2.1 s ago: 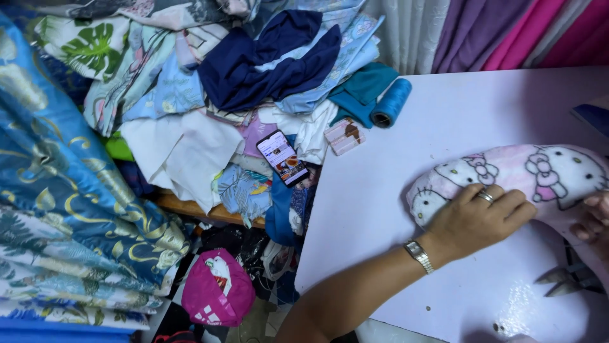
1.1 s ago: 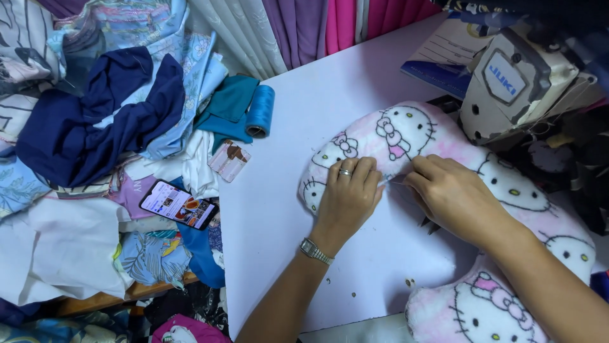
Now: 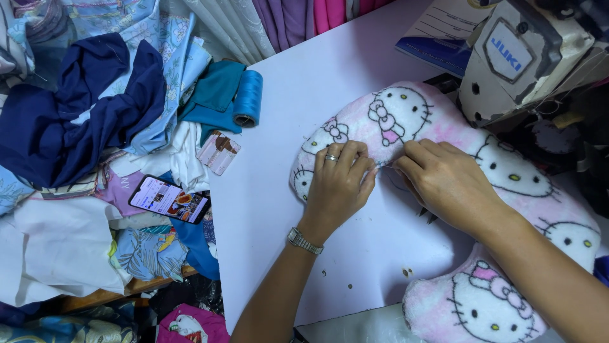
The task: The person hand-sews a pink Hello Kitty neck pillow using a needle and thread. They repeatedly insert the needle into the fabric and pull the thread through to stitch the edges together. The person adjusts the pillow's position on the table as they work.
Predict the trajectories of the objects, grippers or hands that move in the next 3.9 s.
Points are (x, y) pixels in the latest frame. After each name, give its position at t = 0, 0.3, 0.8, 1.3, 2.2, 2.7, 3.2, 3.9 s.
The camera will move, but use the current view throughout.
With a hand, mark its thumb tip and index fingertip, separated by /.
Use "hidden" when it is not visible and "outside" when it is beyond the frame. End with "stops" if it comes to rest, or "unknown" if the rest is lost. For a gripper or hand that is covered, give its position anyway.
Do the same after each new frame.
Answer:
right hand: (406, 168)/(409, 171) (405, 162)/(406, 165) (397, 156)/(404, 159) (398, 156)/(404, 161) (402, 159)/(395, 163) (409, 150)/(403, 162) (388, 174)/(371, 174) (376, 182)/(383, 188)

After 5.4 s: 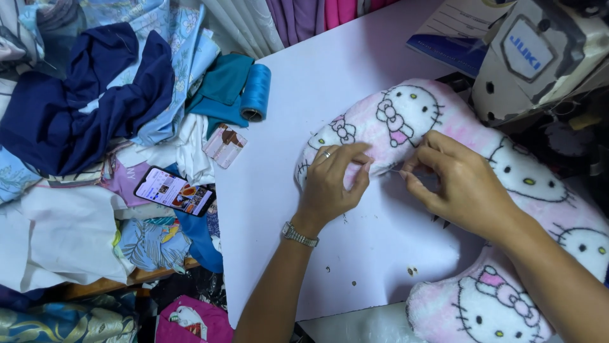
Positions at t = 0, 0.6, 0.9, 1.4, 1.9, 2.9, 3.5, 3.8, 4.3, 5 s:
sewing needle with thread: (396, 171) (403, 167) (402, 166) (397, 165) (399, 163) (401, 160) (407, 159) (409, 159) (407, 159) (402, 160)
left hand: (366, 164)/(370, 148) (372, 163)/(370, 151) (372, 162)/(371, 151) (369, 162)/(371, 151) (371, 162)/(369, 149) (362, 161)/(370, 165) stops
right hand: (408, 177)/(408, 174) (414, 174)/(413, 170) (413, 174)/(413, 171) (416, 169)/(411, 167) (422, 158)/(412, 161) (425, 152)/(409, 156) (443, 162)/(417, 154) (445, 165)/(416, 153) (438, 161)/(412, 155) (428, 149)/(408, 154)

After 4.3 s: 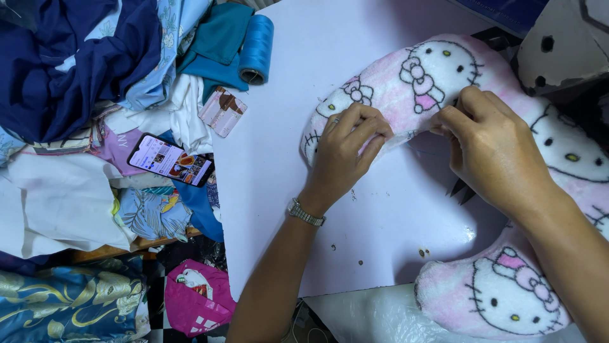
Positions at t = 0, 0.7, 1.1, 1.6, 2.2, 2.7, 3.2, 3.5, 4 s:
sewing needle with thread: (428, 131) (423, 132) (420, 132) (414, 135) (396, 133) (391, 198) (396, 208) (397, 218) (388, 249)
left hand: (381, 130)/(388, 137) (381, 132)/(389, 136) (386, 133)/(392, 136) (392, 141)/(395, 137) (384, 132)/(381, 130) (391, 134)/(404, 123) (395, 138)/(417, 119) (399, 143)/(417, 119) (403, 144)/(414, 118)
right hand: (464, 133)/(436, 126) (454, 119)/(430, 125) (448, 120)/(428, 128) (444, 121)/(425, 127) (407, 142)/(404, 129) (396, 206)/(392, 207) (402, 215)/(396, 221) (404, 227)/(395, 232) (397, 256)/(387, 260)

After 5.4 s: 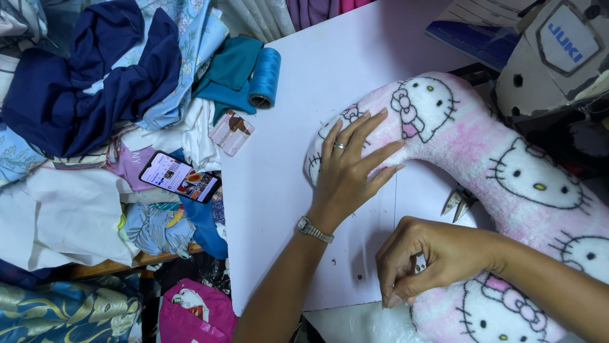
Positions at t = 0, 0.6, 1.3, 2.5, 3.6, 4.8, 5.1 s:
pink Hello Kitty neck pillow: (477, 131) (488, 123) (483, 122) stops
sewing needle with thread: (384, 297) (410, 157) (407, 162) (401, 156) (403, 155) (395, 160) (402, 154)
left hand: (400, 161)/(402, 145) (389, 162)/(386, 155) (383, 169)/(377, 164) (379, 155)/(372, 161) (378, 156)/(372, 163) (382, 159)/(384, 163) (379, 158)/(382, 163)
right hand: (387, 307)/(386, 307) (421, 157)/(424, 160) (435, 151)/(431, 160) (422, 151)/(419, 155) (429, 139)/(422, 150) (431, 141)/(410, 151) (433, 134)/(417, 145)

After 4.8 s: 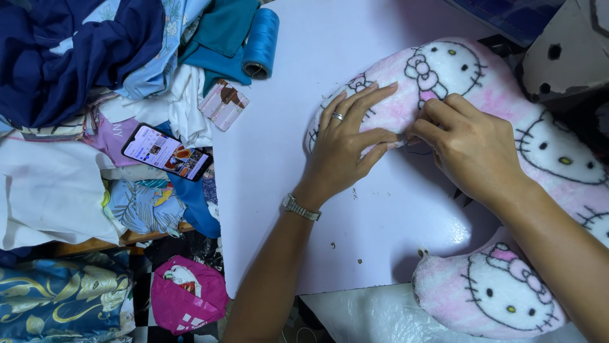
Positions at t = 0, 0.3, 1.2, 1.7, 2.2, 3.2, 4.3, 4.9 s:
pink Hello Kitty neck pillow: (502, 101) (503, 101) (503, 102) (502, 102) (505, 102) (504, 103) (514, 105) (515, 103)
sewing needle with thread: (403, 141) (411, 135) (414, 136) (406, 138) (408, 136) hidden (418, 138) (426, 131)
left hand: (390, 139)/(393, 144) (388, 138)/(391, 145) (391, 138)/(391, 144) (391, 139)/(393, 145) (384, 139)/(392, 146) (384, 141)/(391, 149) (381, 144)/(389, 144) (367, 159)/(391, 125)
right hand: (444, 122)/(420, 132) (447, 114)/(429, 126) (451, 112)/(426, 125) (445, 117)/(419, 130) (429, 116)/(426, 128) (395, 142)/(392, 148) (433, 139)/(424, 136) (434, 125)/(437, 131)

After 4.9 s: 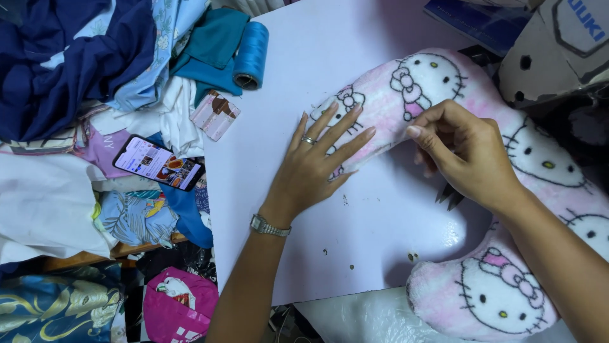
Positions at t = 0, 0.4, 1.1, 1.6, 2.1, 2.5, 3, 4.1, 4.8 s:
pink Hello Kitty neck pillow: (486, 109) (487, 108) (476, 109) (477, 110) (474, 110) (483, 111) (480, 110) (476, 111) (466, 119)
sewing needle with thread: (404, 136) (392, 149) (398, 150) (399, 149) (397, 146) (399, 146) (401, 144) (386, 153) (377, 169)
left hand: (352, 165)/(372, 131) (343, 159)/(358, 137) (342, 156)/(345, 157) (342, 157)/(346, 158) (358, 166)/(345, 157) (369, 143)/(344, 157) (368, 140)/(346, 151) (368, 150)/(364, 154) (375, 177)/(368, 143)
right hand: (412, 131)/(415, 136) (403, 157)/(400, 150) (411, 156)/(417, 153) (410, 152)/(416, 151) (408, 142)/(413, 145) (416, 133)/(413, 140) (420, 124)/(409, 136) (405, 133)/(399, 142) (384, 164)/(386, 168)

